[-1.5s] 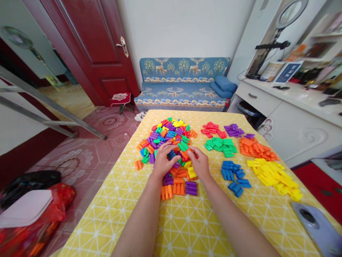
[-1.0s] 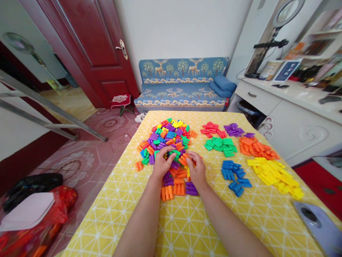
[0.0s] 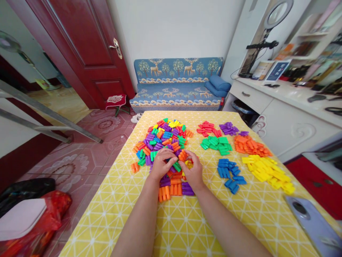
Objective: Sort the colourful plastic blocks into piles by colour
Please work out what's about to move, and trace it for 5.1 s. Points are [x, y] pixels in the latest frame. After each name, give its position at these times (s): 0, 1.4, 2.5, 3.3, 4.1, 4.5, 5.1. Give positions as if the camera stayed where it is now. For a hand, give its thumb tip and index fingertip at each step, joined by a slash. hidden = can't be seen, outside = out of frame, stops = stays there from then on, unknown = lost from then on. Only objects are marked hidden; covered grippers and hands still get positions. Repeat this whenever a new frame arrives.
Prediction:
orange plastic block: [183, 156] [244, 141] hidden hidden hidden hidden hidden
red plastic block: hidden [195, 160] [196, 164] [196, 162] [209, 130] hidden hidden
orange plastic block: hidden [189, 169] [189, 169] [189, 169] [189, 169] [189, 169] [186, 161]
right hand: [181, 161]/[185, 151] [238, 140]/[240, 137] [193, 162]/[192, 157] [196, 165]/[196, 157] [208, 132]/[211, 129] [199, 133]/[197, 131] [188, 154]/[185, 154]

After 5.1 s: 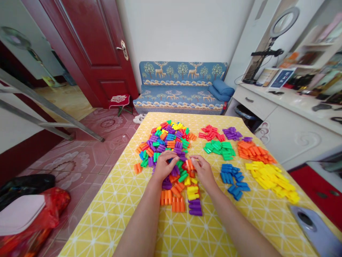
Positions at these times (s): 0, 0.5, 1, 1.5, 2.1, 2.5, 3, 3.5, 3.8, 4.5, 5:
orange plastic block: [190, 165] [200, 178] [212, 170] [259, 153] hidden hidden hidden hidden hidden hidden hidden
yellow plastic block: [190, 181] [190, 181] [190, 181] [190, 181] [190, 181] [186, 173] [186, 174] [186, 174] [192, 175] [194, 178] [280, 171]
yellow plastic block: [193, 193] [193, 193] [193, 193] [193, 193] [193, 193] [180, 184] [180, 186] [183, 179] [188, 184] stops
right hand: [192, 158]/[189, 157] [204, 173]/[202, 169] [214, 172]/[213, 163] [258, 155]/[261, 149] [203, 197]/[199, 179] [187, 180]/[187, 180] [183, 185]/[184, 182] [188, 180]/[186, 177] [196, 175]/[195, 180] [190, 179]/[190, 172] [273, 167]/[283, 166]

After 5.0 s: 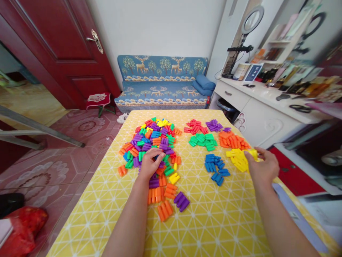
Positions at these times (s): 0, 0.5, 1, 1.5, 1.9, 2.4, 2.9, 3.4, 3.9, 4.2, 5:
yellow plastic block: [174, 178] [174, 178] [174, 178] [177, 166] [177, 164] [180, 161] [181, 161] [177, 158] [175, 161] [220, 149] [247, 155]
orange plastic block: [177, 161] [177, 161] [177, 161] [177, 161] [169, 157] [166, 159] [166, 160] [159, 157] stops
right hand: [246, 151]/[253, 149] [248, 156]/[252, 156] [170, 182]/[172, 161] [174, 167]/[173, 161] [176, 165]/[174, 157] [177, 160]/[177, 157] [178, 159]/[177, 158] [180, 158]/[179, 158] [176, 163]/[174, 161] [221, 152]/[222, 149] [243, 153]/[243, 151]

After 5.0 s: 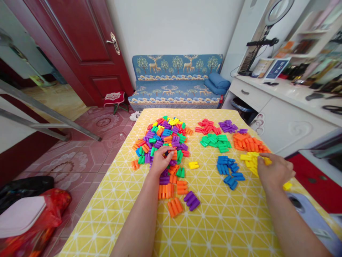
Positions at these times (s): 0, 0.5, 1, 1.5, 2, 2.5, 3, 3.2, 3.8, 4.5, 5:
yellow plastic block: [193, 165] [193, 165] [193, 167] [214, 164] [269, 162] hidden hidden hidden hidden hidden hidden
orange plastic block: [173, 154] [173, 154] [173, 156] [173, 155] [173, 155] [172, 154] [186, 159] [187, 159] [189, 160] [194, 155] [251, 137]
left hand: [173, 152]/[175, 150] [173, 152]/[175, 151] [174, 151]/[175, 152] [174, 152]/[175, 152] [173, 152]/[175, 152] [172, 150]/[172, 150] [186, 159]/[186, 158] [187, 160]/[188, 157] [185, 164]/[192, 156] [179, 158]/[180, 149] [178, 157]/[179, 151]
right hand: [261, 157]/[261, 155] [194, 164]/[193, 153] [189, 168]/[187, 161] [214, 165]/[213, 158] [263, 159]/[266, 158] [190, 164]/[187, 157] [187, 162]/[185, 159] [192, 160]/[190, 156] [190, 160]/[188, 153] [195, 160]/[196, 150] [250, 139]/[250, 131]

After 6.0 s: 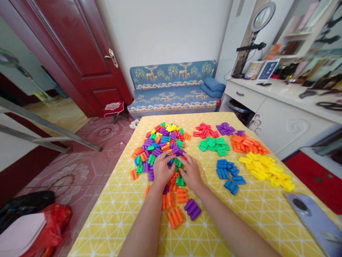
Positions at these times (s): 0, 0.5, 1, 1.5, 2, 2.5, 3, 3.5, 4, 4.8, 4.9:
green plastic block: [178, 163] [182, 164] [180, 164] [182, 161] [221, 142] hidden hidden hidden hidden hidden hidden
left hand: [174, 162]/[176, 157] [178, 161]/[177, 154] [177, 161]/[177, 160] [175, 158]/[177, 155] [175, 160]/[178, 158] [174, 159]/[178, 158] [187, 143]/[190, 141] [189, 140]/[188, 133] [185, 144]/[185, 138] [176, 167]/[172, 152] [174, 167]/[171, 154]
right hand: [181, 168]/[177, 157] [187, 161]/[184, 157] [178, 169]/[178, 158] [185, 164]/[185, 155] [221, 144]/[222, 140] [182, 163]/[185, 151] [185, 160]/[183, 162] [186, 157]/[186, 163] [186, 157]/[186, 164] [184, 162]/[185, 153] [183, 163]/[183, 154]

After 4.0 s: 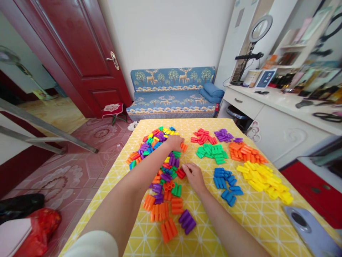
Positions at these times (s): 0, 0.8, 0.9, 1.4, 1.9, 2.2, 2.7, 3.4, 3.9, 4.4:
purple plastic block: hidden hidden hidden hidden [176, 171] [179, 169] [186, 165] [214, 135] [222, 135] [229, 135]
purple plastic block: hidden hidden hidden hidden [170, 174] [171, 174] [167, 170] [165, 168] stops
left hand: [182, 150]/[183, 144] [172, 175]/[169, 159] [170, 175]/[167, 161] [168, 168]/[168, 158] [175, 175]/[177, 167] [172, 174]/[178, 166] [168, 169]/[172, 162] [170, 169]/[170, 161] stops
right hand: [183, 165]/[182, 172] [180, 170]/[182, 161] [179, 171]/[180, 161] [176, 176]/[177, 160] [175, 177]/[174, 163] [180, 174]/[179, 164] [186, 167]/[186, 160] [213, 136]/[216, 135] unknown

